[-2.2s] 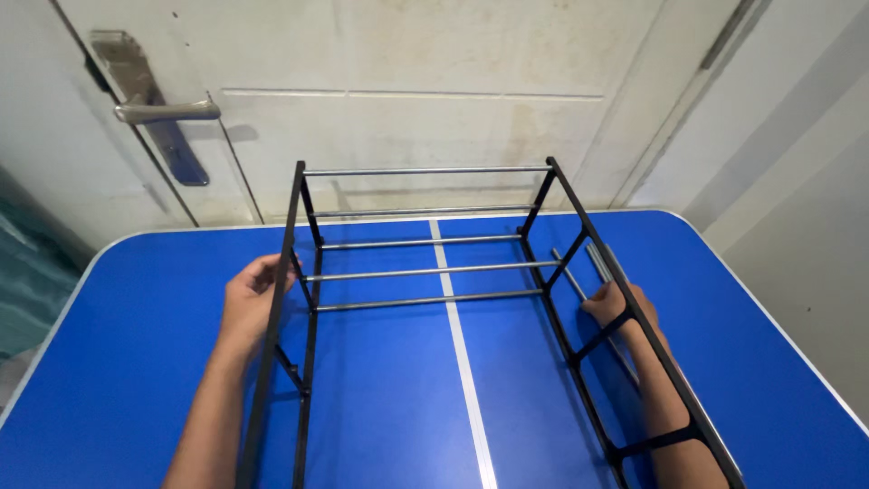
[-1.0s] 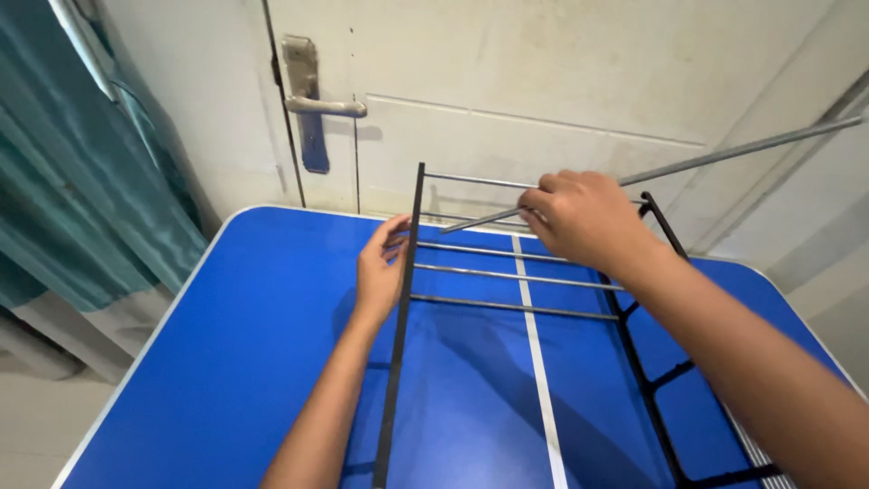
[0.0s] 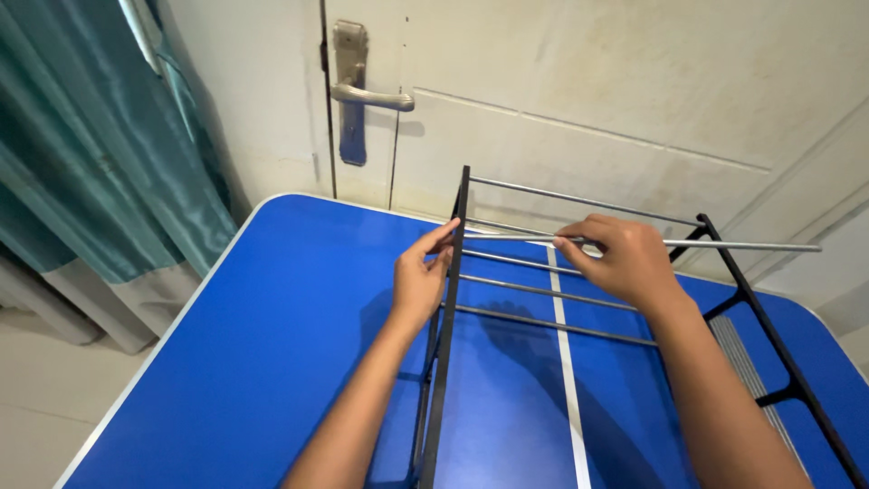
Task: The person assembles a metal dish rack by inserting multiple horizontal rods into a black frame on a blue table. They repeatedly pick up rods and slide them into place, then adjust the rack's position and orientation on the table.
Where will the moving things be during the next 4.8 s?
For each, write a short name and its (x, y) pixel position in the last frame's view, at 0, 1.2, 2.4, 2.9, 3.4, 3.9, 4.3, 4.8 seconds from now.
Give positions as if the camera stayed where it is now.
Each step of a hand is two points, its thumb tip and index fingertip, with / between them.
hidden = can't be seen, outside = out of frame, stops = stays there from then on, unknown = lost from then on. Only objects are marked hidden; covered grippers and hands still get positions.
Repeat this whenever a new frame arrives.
black metal rack frame: (563, 340) (578, 336) (577, 325) (575, 323) (576, 324) (575, 325) (577, 328) (564, 332)
silver metal rod: (631, 243) (595, 259) (585, 262) (583, 261) (583, 262) (579, 263) (588, 272) (572, 272)
left hand: (452, 249)/(456, 219) (466, 250)/(452, 215) (475, 251)/(467, 249) (474, 249)/(464, 248) (472, 248)/(463, 246) (475, 237)/(440, 197) (453, 265)/(450, 208) (435, 194)/(442, 188)
right hand: (558, 244)/(560, 240) (609, 270)/(597, 240) (739, 296)/(734, 274) (746, 296)/(735, 274) (745, 303)/(735, 280) (757, 303)/(738, 291) (788, 303)/(754, 306) (739, 256)/(707, 239)

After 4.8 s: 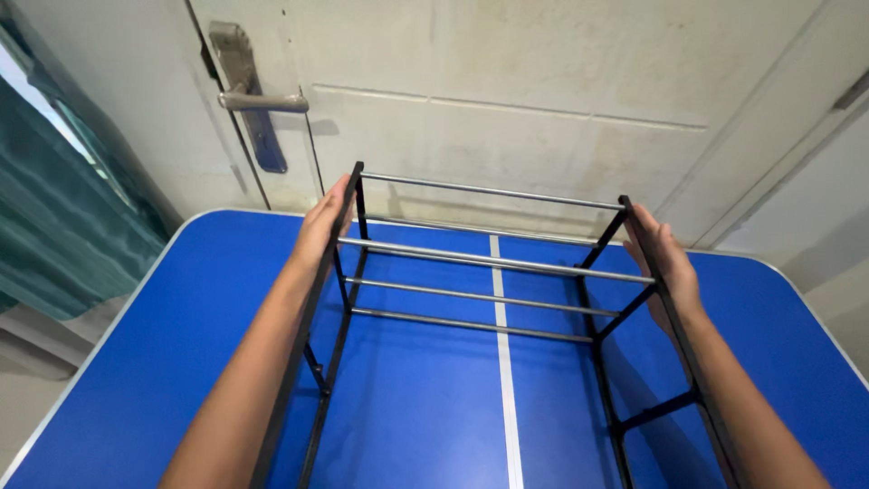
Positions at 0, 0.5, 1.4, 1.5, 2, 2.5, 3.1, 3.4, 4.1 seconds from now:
black metal rack frame: (489, 326) (487, 305) (496, 311) (496, 317) (495, 324) (490, 309) (500, 278) (501, 282) (509, 304)
silver metal rod: (494, 261) (491, 244) (496, 244) (494, 244) (498, 249) (499, 234) (504, 207) stops
left hand: (338, 191)/(354, 181) (332, 201)/(354, 193) (256, 249)/(319, 211) (273, 257)/(333, 218) (308, 273)/(343, 259) (349, 281)/(355, 273) (366, 251)/(372, 240) (348, 248)/(364, 236) (517, 399)/(528, 354)
right hand: (665, 229)/(638, 210) (652, 232)/(609, 218) (739, 282)/(662, 256) (732, 287)/(658, 259) (682, 309)/(627, 293) (650, 304)/(608, 299) (646, 275)/(606, 271) (671, 286)/(624, 280) (691, 410)/(706, 417)

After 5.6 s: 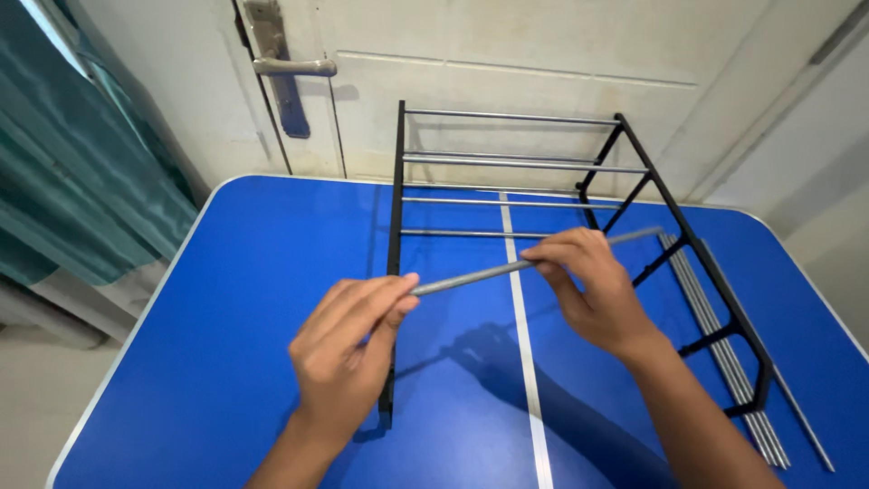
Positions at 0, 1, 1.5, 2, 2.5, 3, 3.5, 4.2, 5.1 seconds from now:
black metal rack frame: (536, 238) (529, 234) (517, 246) (516, 244) (512, 243) (514, 245) (508, 248) (507, 248) (516, 250)
silver metal rod: (523, 265) (508, 264) (510, 281) (511, 286) (511, 285) (512, 289) (514, 285) (515, 293) (518, 293)
left hand: (415, 295)/(406, 272) (389, 297)/(391, 283) (393, 298)/(389, 289) (391, 295)/(387, 286) (391, 290)/(387, 274) (405, 300)/(396, 281) (408, 296)/(407, 272) stops
right hand: (539, 266)/(532, 254) (502, 277)/(491, 273) (497, 291)/(493, 284) (490, 295)/(487, 287) (650, 325)/(632, 298) (657, 297)/(659, 284) (626, 307)/(629, 288) stops

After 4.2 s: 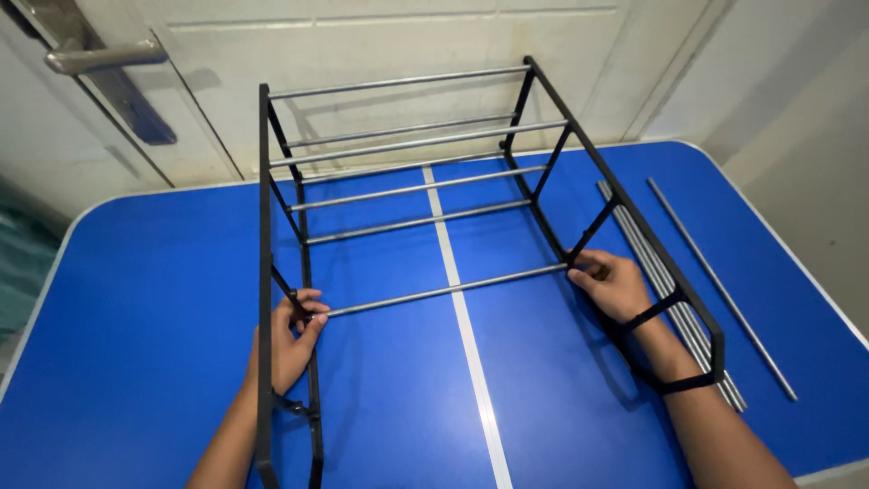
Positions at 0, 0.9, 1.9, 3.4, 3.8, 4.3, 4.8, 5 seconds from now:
silver metal rod: hidden hidden hidden (661, 292) (661, 266) (629, 260) (468, 263) (408, 260)
left hand: (324, 316)/(316, 292) (323, 316)/(316, 290) (309, 314)/(291, 313) (301, 325)/(293, 303) (270, 313)/(264, 290) (291, 350)/(276, 306) (284, 343)/(277, 311) (285, 344)/(270, 318)
right hand: (571, 275)/(571, 252) (572, 275)/(573, 254) (572, 273)/(572, 261) (633, 285)/(639, 282) (639, 266)/(649, 261) (666, 278)/(671, 262) (480, 261)/(477, 245) (427, 254)/(411, 240)

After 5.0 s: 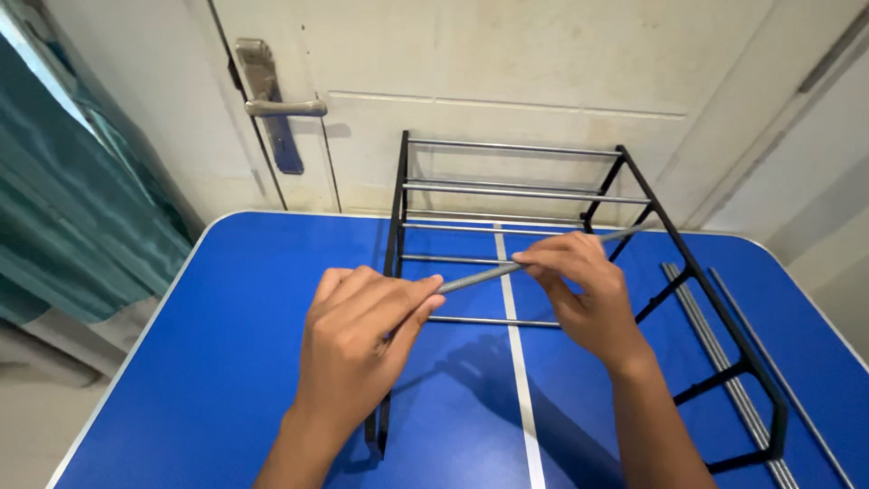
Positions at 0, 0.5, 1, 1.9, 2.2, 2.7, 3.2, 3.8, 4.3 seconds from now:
silver metal rod: (523, 265) (513, 267) (512, 279) (510, 281) (515, 289) (520, 288) stops
left hand: (439, 302)/(436, 280) (355, 269)/(354, 244) (392, 297)/(395, 286) (404, 296)/(403, 288) stops
right hand: (526, 271)/(519, 256) (497, 275)/(487, 269) (494, 286)/(485, 280) (479, 289)/(474, 281) (589, 311)/(584, 285) (687, 309)/(683, 295) (651, 311)/(652, 301) (650, 308)/(656, 291) (645, 317)/(651, 290)

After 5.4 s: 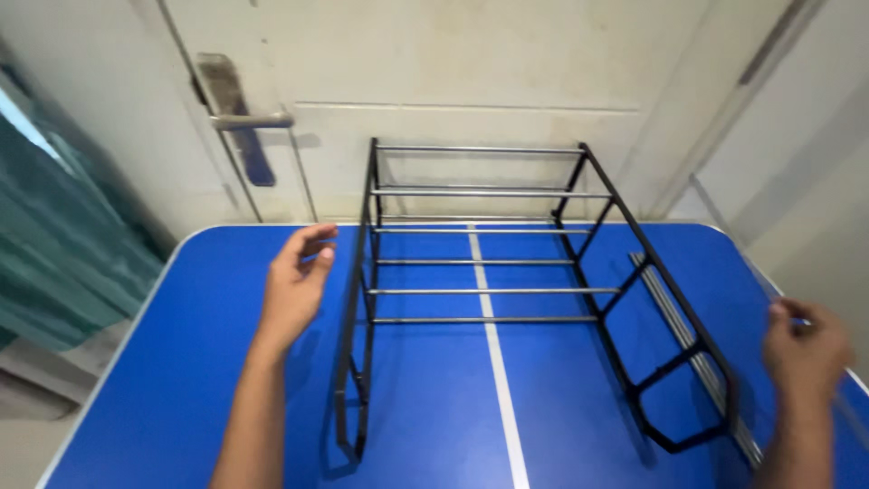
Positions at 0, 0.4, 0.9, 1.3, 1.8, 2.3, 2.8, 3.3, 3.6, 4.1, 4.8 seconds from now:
silver metal rod: (794, 312) (659, 247) (528, 251) (519, 249) (517, 256) (519, 255) (523, 252) (511, 257) (501, 262) (492, 266) (494, 269)
left hand: (331, 251)/(331, 230) (354, 259)/(355, 236) (356, 259)/(358, 238) (360, 259)/(363, 239) (359, 260)/(362, 241) (359, 263)/(362, 243) (362, 264)/(363, 246) (362, 267)/(365, 257) (348, 264)/(345, 240) (357, 270)/(363, 251) (363, 276)/(365, 267)
right hand: (779, 311)/(785, 312) (663, 260)/(669, 248) (523, 260)/(525, 249) (516, 257)/(516, 248) (516, 260)/(515, 252) (515, 261)/(517, 252) (517, 259)/(518, 250) (506, 261)/(507, 257) (500, 264)/(500, 249) (737, 298)/(735, 269) (658, 281)/(659, 268)

